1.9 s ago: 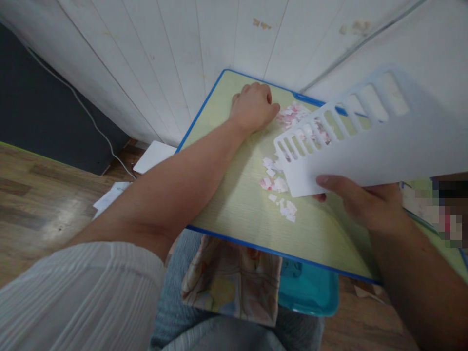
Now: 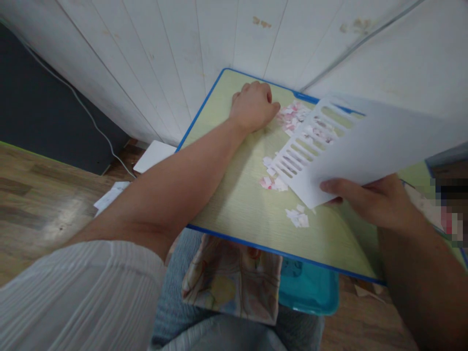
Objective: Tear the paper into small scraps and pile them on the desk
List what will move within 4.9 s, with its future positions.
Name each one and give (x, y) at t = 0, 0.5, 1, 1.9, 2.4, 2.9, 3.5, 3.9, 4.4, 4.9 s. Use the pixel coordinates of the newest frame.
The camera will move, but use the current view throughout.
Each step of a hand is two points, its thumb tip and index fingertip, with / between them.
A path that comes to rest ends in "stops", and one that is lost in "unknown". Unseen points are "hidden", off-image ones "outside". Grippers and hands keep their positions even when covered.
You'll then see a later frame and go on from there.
white slotted plastic panel: (362, 146) (370, 134) (360, 139) (351, 146) (364, 141) (362, 146) (373, 137) (363, 141) (361, 139) (358, 140)
right hand: (309, 181)/(328, 193) (306, 169)/(320, 192) (303, 172)/(318, 194) (299, 186)/(310, 205) (307, 181)/(324, 200) (311, 186)/(324, 200) (313, 177)/(331, 196) (309, 180)/(323, 195) (306, 178)/(319, 200) (308, 180)/(314, 201)

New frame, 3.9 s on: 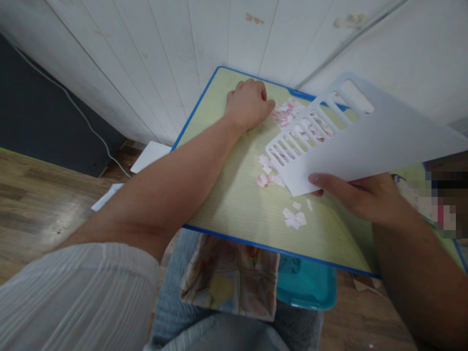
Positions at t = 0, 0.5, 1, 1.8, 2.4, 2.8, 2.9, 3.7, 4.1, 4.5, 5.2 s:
white slotted plastic panel: (357, 137) (355, 135) (352, 136) (363, 131) (359, 131) (362, 133) (356, 138) (364, 131) (361, 133) (357, 135) (355, 135)
right hand: (305, 178)/(319, 192) (302, 176)/(315, 197) (304, 177)/(311, 198) (302, 172)/(316, 194) (301, 166)/(318, 189) (302, 172)/(319, 192) (303, 172)/(320, 191) (306, 170)/(322, 190) (304, 170)/(323, 191) (302, 174)/(318, 193) (297, 174)/(315, 197)

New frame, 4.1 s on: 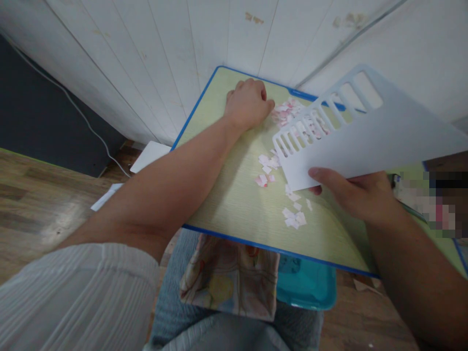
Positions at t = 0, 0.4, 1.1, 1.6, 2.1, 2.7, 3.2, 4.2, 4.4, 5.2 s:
white slotted plastic panel: (360, 134) (356, 135) (354, 135) (354, 133) (358, 132) (379, 122) (361, 135) (374, 122) (368, 125) (366, 129)
right hand: (304, 170)/(322, 191) (301, 174)/(317, 193) (297, 174)/(314, 197) (298, 174)/(311, 196) (298, 171)/(315, 193) (311, 162)/(327, 186) (309, 176)/(324, 190) (315, 159)/(330, 181) (312, 165)/(327, 185) (311, 165)/(328, 183)

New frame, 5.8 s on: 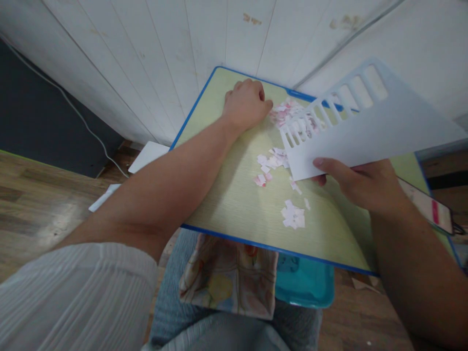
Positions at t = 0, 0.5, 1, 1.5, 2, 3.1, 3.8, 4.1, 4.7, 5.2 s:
white slotted plastic panel: (363, 125) (371, 121) (352, 126) (375, 118) (353, 137) (342, 133) (383, 114) (379, 114) (342, 129) (344, 136)
right hand: (311, 162)/(325, 182) (312, 158)/(326, 180) (300, 167)/(316, 190) (310, 157)/(323, 182) (306, 171)/(320, 190) (296, 169)/(314, 189) (324, 148)/(340, 167) (315, 150)/(328, 175) (289, 163)/(310, 192) unknown

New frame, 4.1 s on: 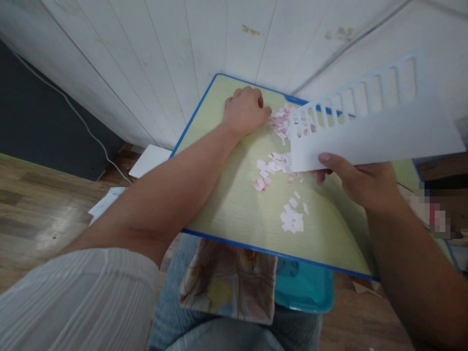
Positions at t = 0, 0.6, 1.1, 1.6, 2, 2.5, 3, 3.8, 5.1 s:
white slotted plastic panel: (373, 122) (338, 135) (340, 142) (341, 148) (348, 140) (335, 147) (324, 153) (322, 177) (340, 138)
right hand: (313, 155)/(326, 179) (288, 168)/(308, 196) unknown

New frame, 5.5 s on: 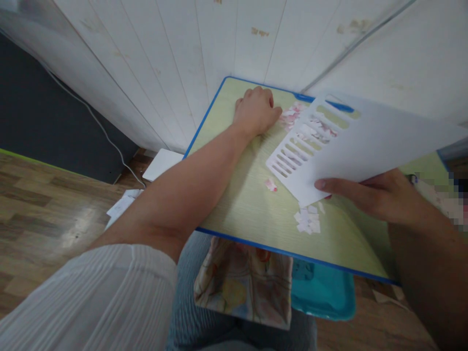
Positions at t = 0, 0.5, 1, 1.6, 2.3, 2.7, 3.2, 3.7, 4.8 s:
white slotted plastic panel: (354, 146) (369, 127) (356, 133) (358, 131) (323, 143) (329, 135) (326, 141) (333, 150) (349, 144)
right hand: (310, 183)/(321, 189) (306, 168)/(326, 192) (296, 167)/(317, 196) (303, 166)/(324, 190) (305, 179)/(308, 176) (309, 164)/(307, 166) (289, 168)/(295, 173) (286, 177)/(297, 194) (296, 175)/(312, 197)

